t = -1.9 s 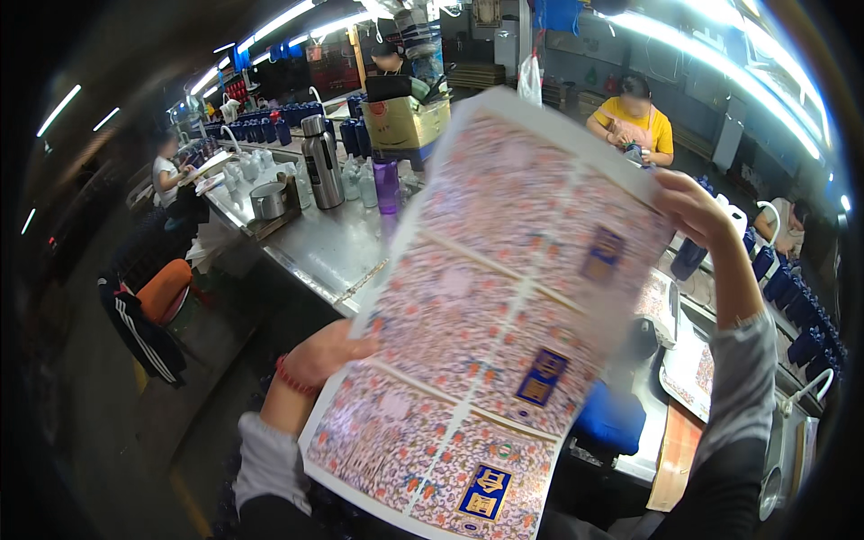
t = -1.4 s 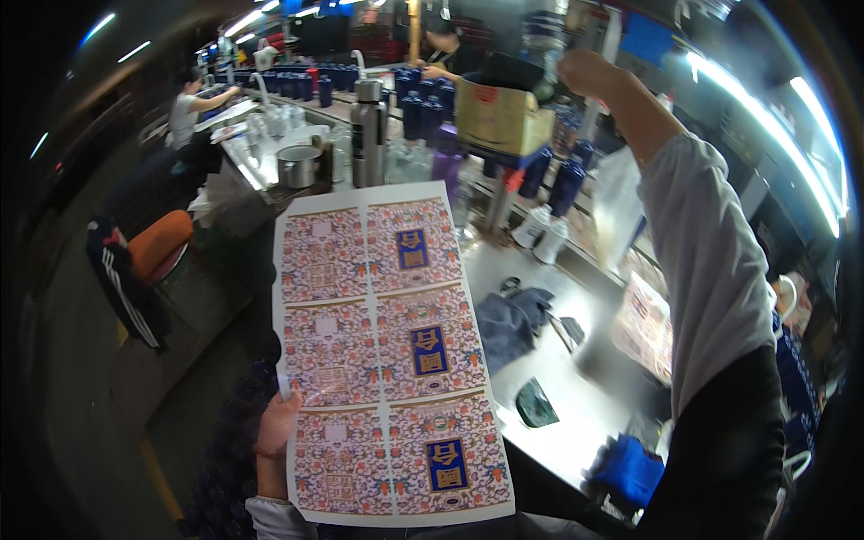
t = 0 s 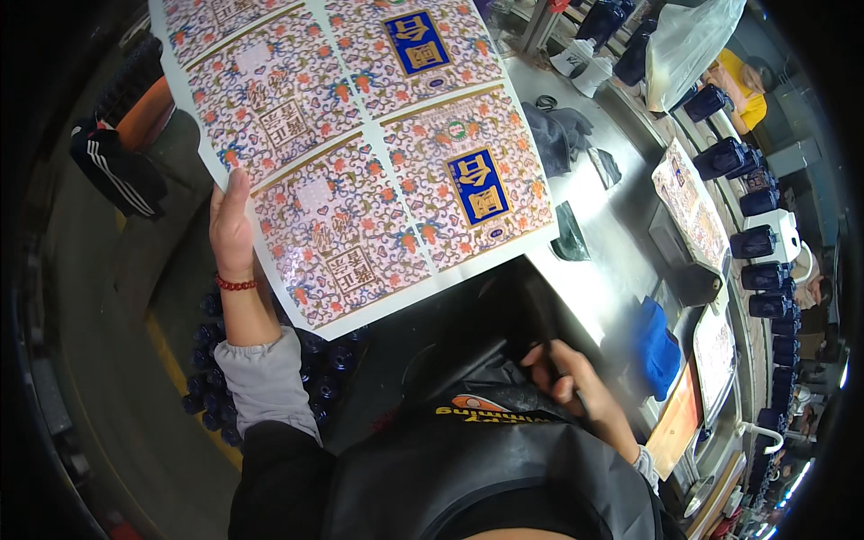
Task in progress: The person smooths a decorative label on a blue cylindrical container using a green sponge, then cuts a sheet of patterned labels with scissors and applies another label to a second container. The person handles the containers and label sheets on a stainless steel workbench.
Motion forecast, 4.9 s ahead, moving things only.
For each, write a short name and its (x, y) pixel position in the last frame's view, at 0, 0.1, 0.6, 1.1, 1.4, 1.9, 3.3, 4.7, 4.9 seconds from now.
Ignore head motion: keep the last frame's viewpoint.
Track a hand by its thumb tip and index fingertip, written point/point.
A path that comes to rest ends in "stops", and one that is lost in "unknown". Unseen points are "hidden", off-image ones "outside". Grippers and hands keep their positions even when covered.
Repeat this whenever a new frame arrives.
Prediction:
floral patterned label sheet: (348, 88) (340, 82) (344, 96) (332, 92) (330, 95) (331, 96) (352, 105) (356, 110) (356, 111)
black scissors: (548, 344) (522, 352) (483, 337) (484, 330) (487, 335) (493, 334) (500, 334) (490, 325) (489, 325)
left hand: (236, 173)/(250, 148) (227, 178)/(237, 148) (218, 181)/(223, 148) (215, 187)/(228, 159) (214, 194)/(224, 163) (218, 205)/(228, 173) (233, 200)/(245, 169) (237, 210)/(246, 181) (239, 213)/(248, 183)
right hand: (562, 380)/(537, 363) (530, 384)/(508, 360) (490, 356)/(473, 351) (504, 346)/(476, 358) (508, 354)/(485, 366) (518, 354)/(496, 367) (535, 350)/(507, 371) (523, 331)/(499, 367) (520, 335)/(501, 369)

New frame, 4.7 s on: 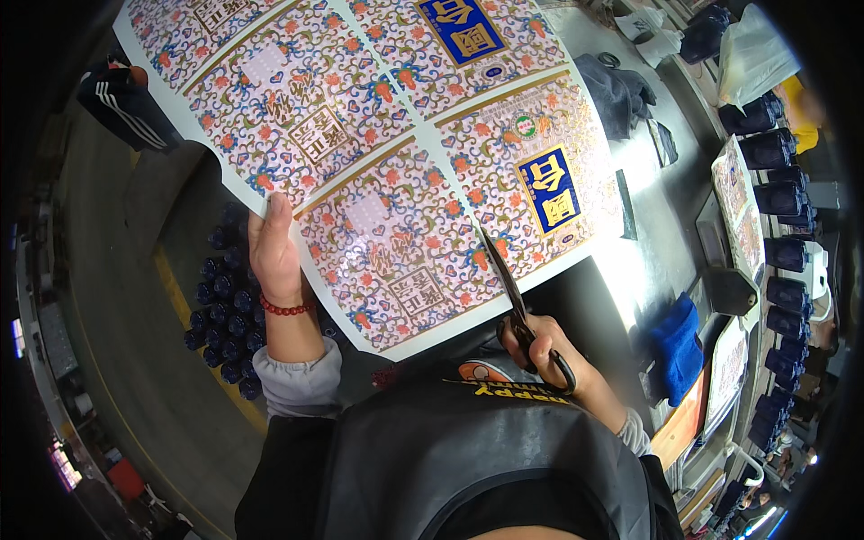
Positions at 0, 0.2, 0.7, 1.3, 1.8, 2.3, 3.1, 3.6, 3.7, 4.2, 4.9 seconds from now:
floral patterned label sheet: (391, 84) (392, 86) (404, 95) (402, 98) (402, 101) (408, 110) (422, 129) (409, 128) (401, 129) stops
black scissors: (521, 320) (520, 321) (520, 317) (514, 310) (512, 307) (511, 302) (498, 283) (492, 272) (478, 262) (469, 250) (469, 233)
left hand: (268, 198)/(275, 163) (271, 201)/(277, 165) (269, 200)/(276, 164) (276, 200)/(288, 164) (273, 207)/(282, 169) (283, 209)/(295, 174) (309, 207)/(320, 175) (293, 220)/(304, 188) (284, 222)/(295, 188) (278, 227)/(287, 193) (290, 228)/(299, 192)
right hand: (550, 339)/(524, 355) (547, 343)/(526, 358) (543, 334)/(519, 346) (538, 324)/(512, 348) (540, 326)/(517, 342) (531, 316)/(491, 336) (525, 293)/(462, 302) (511, 279)/(453, 289) (503, 267)/(445, 281) (483, 258)/(441, 263) (475, 237)/(442, 241)

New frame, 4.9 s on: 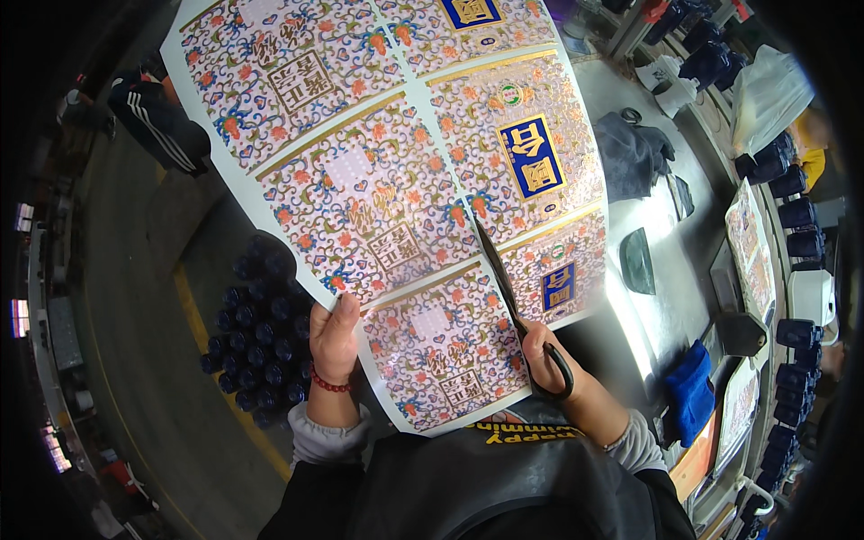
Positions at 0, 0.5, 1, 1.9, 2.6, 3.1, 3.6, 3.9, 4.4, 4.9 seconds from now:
floral patterned label sheet: (456, 208) (465, 210) (473, 215) (474, 217) (484, 221) (478, 239) (475, 255) (471, 263) (463, 262) (453, 263)
black scissors: (517, 319) (519, 307) (522, 301) (528, 288) (525, 278) (520, 295) (520, 309) stops
left hand: (343, 304)/(351, 268) (350, 304)/(359, 268) (356, 307)/(366, 276) (367, 310)/(375, 268) (377, 307)/(395, 277) (277, 197)/(355, 175) (325, 213)/(318, 156) (325, 233)/(312, 171) (316, 255)/(301, 187) (318, 271)/(300, 199)
right hand: (525, 326)/(488, 322) (532, 321)/(486, 315) (539, 317)/(495, 317) (534, 299)/(507, 315) (529, 285)/(498, 293) (537, 302)/(515, 325) (531, 319)/(491, 309) (534, 321)/(479, 306) (555, 335)/(477, 309) (552, 336)/(476, 324)

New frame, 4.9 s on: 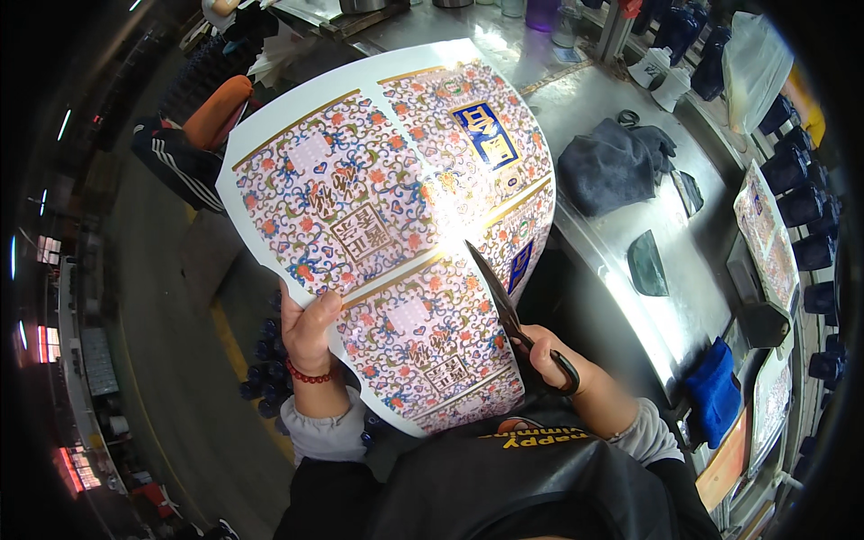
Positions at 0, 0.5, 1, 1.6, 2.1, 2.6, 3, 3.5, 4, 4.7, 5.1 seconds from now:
floral patterned label sheet: (448, 283) (445, 238) (478, 240) (543, 286) (581, 330) (562, 286) (540, 285) (517, 285) (507, 297) (506, 305) (502, 305)
black scissors: (514, 327) (534, 314) (553, 307) (595, 342) (590, 350) (613, 340) (596, 337) (590, 351) (583, 349) stops
left hand: (327, 299)/(308, 238) (313, 302)/(276, 224) (341, 251)/(308, 167) (352, 323)/(282, 175) unknown
right hand: (544, 344)/(480, 339) (550, 367)/(529, 317) (570, 360)/(536, 318) (633, 402)/(572, 348) (617, 411)/(555, 337) (653, 396)/(553, 314) (627, 385)/(527, 323) (608, 398)/(536, 329) (619, 389)/(526, 329) (620, 383)/(521, 344) (611, 384)/(516, 352)

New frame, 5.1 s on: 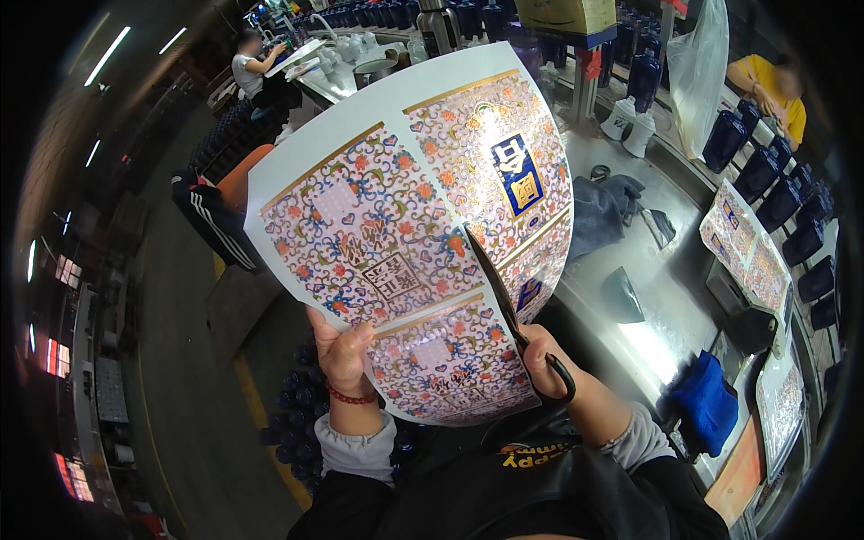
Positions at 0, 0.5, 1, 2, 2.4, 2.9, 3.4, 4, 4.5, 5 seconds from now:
floral patterned label sheet: (456, 300) (460, 307) (460, 311) (469, 324) (472, 325) (476, 328) (475, 323) (475, 290) (483, 212) (494, 204)
floral label strip with blue emblems: hidden hidden hidden hidden hidden hidden hidden (520, 149) (496, 215) (470, 282)
black scissors: (517, 328) (517, 325) (517, 323) (519, 322) (518, 316) (520, 309) (519, 288) (517, 193) (517, 124) (533, 132)
left hand: (362, 332)/(318, 264) (370, 338)/(324, 268) (375, 345)/(333, 275) (389, 357)/(349, 287) (396, 358)/(359, 291) (402, 366)/(367, 296) (411, 361)/(382, 294) (414, 297)/(398, 229) (445, 178)/(452, 148) (461, 177)/(467, 153)
right hand: (538, 345)/(475, 342) (545, 341)/(473, 329) (541, 338)/(475, 325) (545, 342)/(478, 313) (530, 331)/(475, 314) (537, 319)/(479, 297) (527, 291)/(484, 293) (518, 176)/(476, 181) (521, 95)/(472, 115) (523, 104)/(485, 119)

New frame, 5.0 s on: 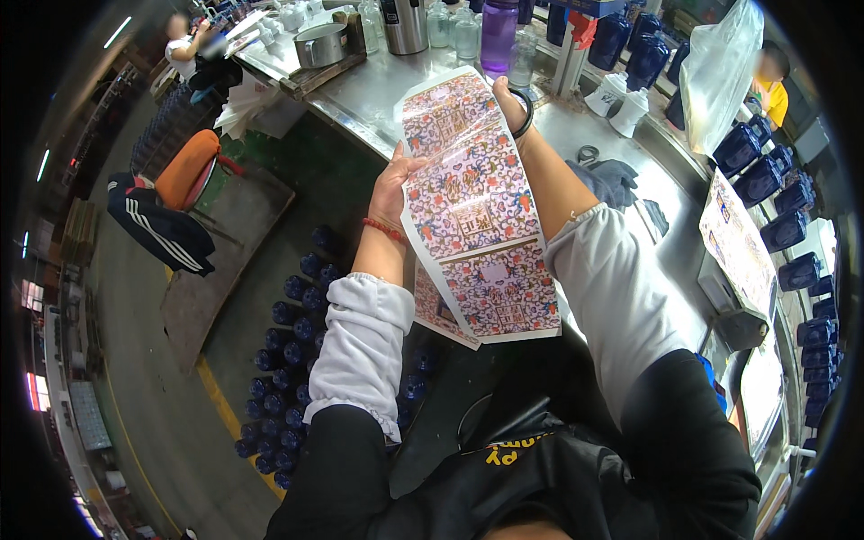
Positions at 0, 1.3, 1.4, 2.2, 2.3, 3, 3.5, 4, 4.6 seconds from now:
floral patterned label sheet: (470, 202) (490, 209) (486, 209) (452, 200) (410, 181) (404, 106) (432, 112) stops
floral label strip with blue emblems: (435, 305) (435, 305) (435, 305) (524, 181) (513, 180) (697, 382) (731, 401) (707, 463) (756, 493)
black scissors: (513, 105) (541, 110) (545, 115) hidden hidden (517, 131) (517, 131) (517, 131) hidden
left hand: (424, 163)/(429, 131) (437, 159)/(439, 134) (433, 160)/(435, 137) (410, 155)/(418, 125) (369, 150)/(383, 116) (315, 98)/(303, 102) (673, 437)/(685, 395) (734, 429)/(729, 423) (765, 477)/(750, 487)
right hand: (499, 71)/(450, 87) (541, 123)/(555, 113) (541, 113)/(556, 103) (544, 121)/(544, 111) (586, 110)/(582, 93) (786, 399)/(796, 355) unknown

